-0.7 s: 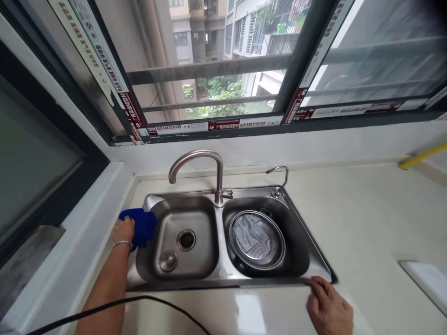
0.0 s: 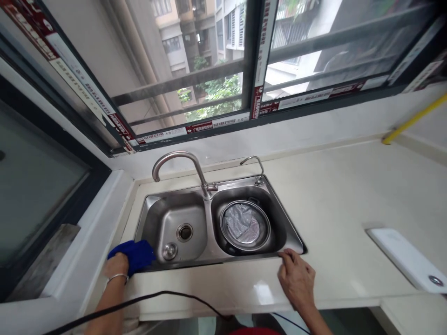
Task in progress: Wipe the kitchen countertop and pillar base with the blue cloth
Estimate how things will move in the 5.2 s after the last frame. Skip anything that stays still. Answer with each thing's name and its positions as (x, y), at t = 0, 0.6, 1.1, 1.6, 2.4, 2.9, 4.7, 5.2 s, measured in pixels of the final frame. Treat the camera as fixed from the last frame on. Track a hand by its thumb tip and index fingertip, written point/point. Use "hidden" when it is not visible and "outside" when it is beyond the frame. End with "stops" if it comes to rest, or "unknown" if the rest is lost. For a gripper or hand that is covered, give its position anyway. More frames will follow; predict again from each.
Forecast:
blue cloth: (154, 244) (169, 270) (223, 242) (287, 245) (312, 226) (301, 211) hidden (284, 236)
right hand: (287, 264)/(279, 254) (287, 266)/(278, 254) (258, 263)/(259, 232) (296, 236)/(290, 227) (306, 233)/(313, 220) (294, 211)/(292, 201) unknown

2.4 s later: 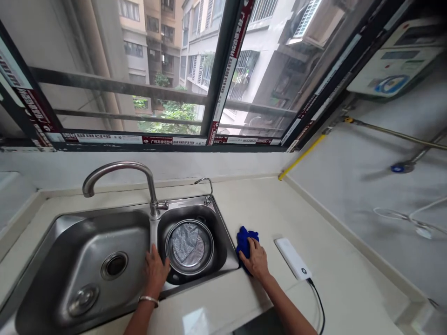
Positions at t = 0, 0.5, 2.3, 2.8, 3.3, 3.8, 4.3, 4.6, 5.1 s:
blue cloth: (246, 244) (239, 231) hidden (225, 257) (216, 265) (239, 236) (234, 214) (225, 195) (225, 204)
left hand: (164, 257)/(153, 247) (161, 245)/(149, 245) stops
right hand: (242, 251)/(247, 239) (234, 231)/(233, 222) unknown

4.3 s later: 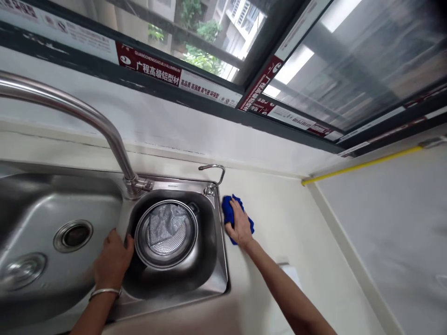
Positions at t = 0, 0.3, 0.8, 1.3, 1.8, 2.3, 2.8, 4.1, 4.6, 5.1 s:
blue cloth: (237, 217) (233, 186) (229, 199) (231, 250) (230, 230) (227, 191) (227, 197) (238, 230) (236, 191) (240, 250)
right hand: (229, 224)/(229, 204) (223, 188)/(225, 175) (220, 205)/(217, 194) (224, 270)/(217, 252) (224, 241)/(218, 226) (216, 195)/(215, 184) (215, 202)/(217, 190) (227, 227)/(229, 215) (226, 188)/(230, 177) (227, 255)/(228, 237)

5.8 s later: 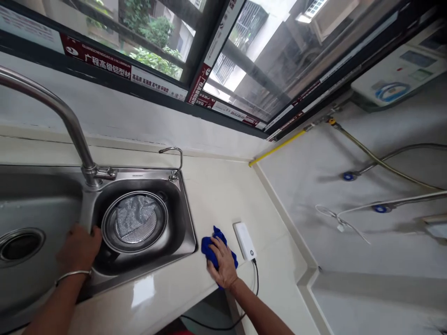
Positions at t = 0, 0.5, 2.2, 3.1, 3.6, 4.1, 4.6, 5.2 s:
blue cloth: (217, 250) (218, 202) (206, 233) (198, 197) (201, 207) (213, 252) (209, 234) (194, 185)
right hand: (210, 260)/(208, 245) (209, 205)/(211, 196) (197, 247)/(193, 232) (188, 200)/(188, 189) (188, 210)/(190, 198) (202, 257)/(201, 241) (198, 236)/(196, 223) (183, 186)/(183, 178)

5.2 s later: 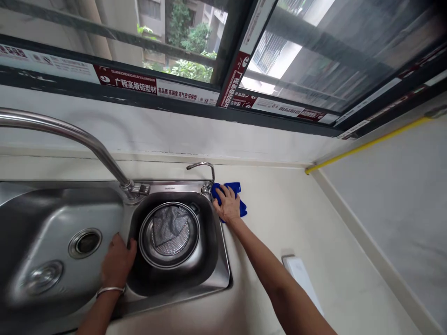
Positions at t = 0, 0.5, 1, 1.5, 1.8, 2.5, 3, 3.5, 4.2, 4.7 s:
blue cloth: (229, 199) (227, 198) (246, 268) (248, 287) (243, 253) (242, 268) (244, 273) (238, 236) (227, 192) (226, 191)
right hand: (216, 199)/(216, 189) (213, 200)/(213, 192) (235, 278)/(230, 264) (236, 285)/(233, 276) (231, 252)/(231, 240) (226, 271)/(227, 264) (231, 270)/(233, 256) (227, 234)/(228, 225) (214, 190)/(217, 184) (212, 192)/(215, 185)

